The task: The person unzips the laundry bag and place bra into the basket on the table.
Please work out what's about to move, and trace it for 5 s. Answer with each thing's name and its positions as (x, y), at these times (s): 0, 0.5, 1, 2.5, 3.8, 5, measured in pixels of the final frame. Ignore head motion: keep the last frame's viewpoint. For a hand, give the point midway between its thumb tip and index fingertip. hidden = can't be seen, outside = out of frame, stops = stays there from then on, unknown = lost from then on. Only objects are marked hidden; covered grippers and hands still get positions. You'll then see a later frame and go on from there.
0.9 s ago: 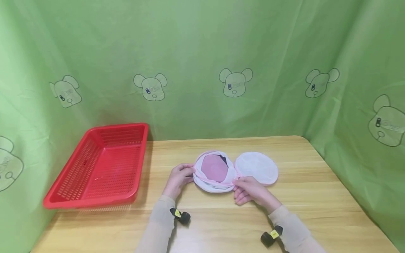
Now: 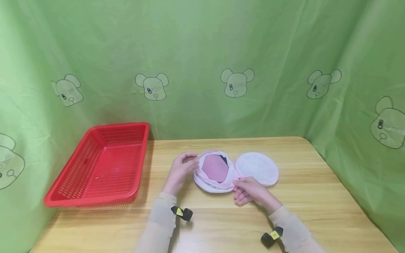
pink bra with black trim: (215, 169) (215, 169) (218, 169) (216, 168) (218, 167) (208, 160)
left hand: (208, 157) (217, 154) (223, 159) (224, 168) (224, 171) (217, 164)

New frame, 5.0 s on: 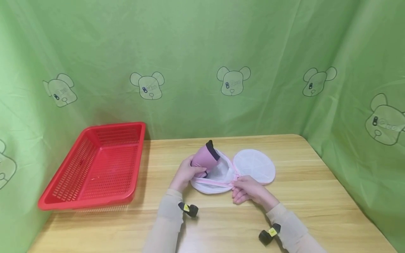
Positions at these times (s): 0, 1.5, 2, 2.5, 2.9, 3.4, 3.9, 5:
pink bra with black trim: (206, 159) (199, 151) (197, 148) (196, 146) (196, 144) (196, 141) (195, 139) (184, 132)
left hand: (214, 163) (208, 154) (206, 152) (204, 151) (204, 148) (203, 145) (202, 143) (189, 137)

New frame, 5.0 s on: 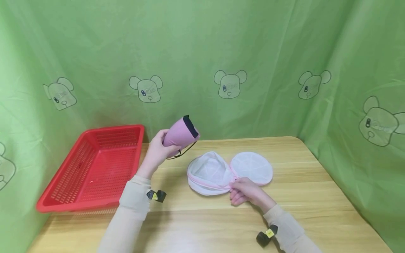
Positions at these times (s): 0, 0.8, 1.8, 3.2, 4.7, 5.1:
pink bra with black trim: (182, 134) (160, 129) (143, 128) (127, 131) (116, 132) (113, 134)
left hand: (187, 139) (166, 134) (149, 132) (134, 135) (124, 136) (121, 137)

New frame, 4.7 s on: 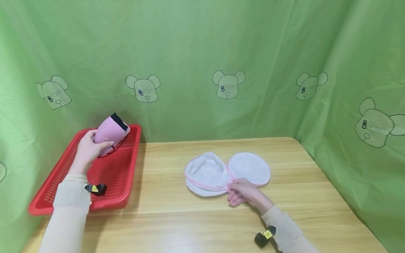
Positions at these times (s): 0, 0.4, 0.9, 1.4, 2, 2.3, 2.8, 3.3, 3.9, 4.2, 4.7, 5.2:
pink bra with black trim: (112, 132) (109, 134) (107, 136) (107, 139) (110, 144) (112, 147) (113, 151) (114, 155) (116, 162) stops
left hand: (120, 137) (117, 138) (115, 139) (114, 142) (116, 147) (117, 148) (120, 153) (120, 158) (121, 161) (122, 162) (119, 160) (117, 156)

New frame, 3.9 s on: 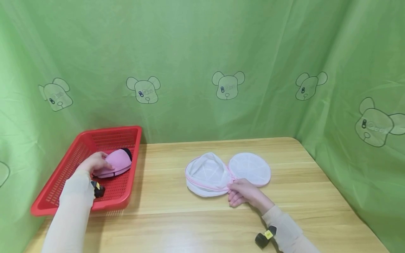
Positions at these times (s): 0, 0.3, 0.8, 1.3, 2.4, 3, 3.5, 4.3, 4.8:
left hand: (122, 162) (122, 163) (120, 160) (117, 156) (111, 139) (108, 134) (111, 130) (130, 132) (142, 132)

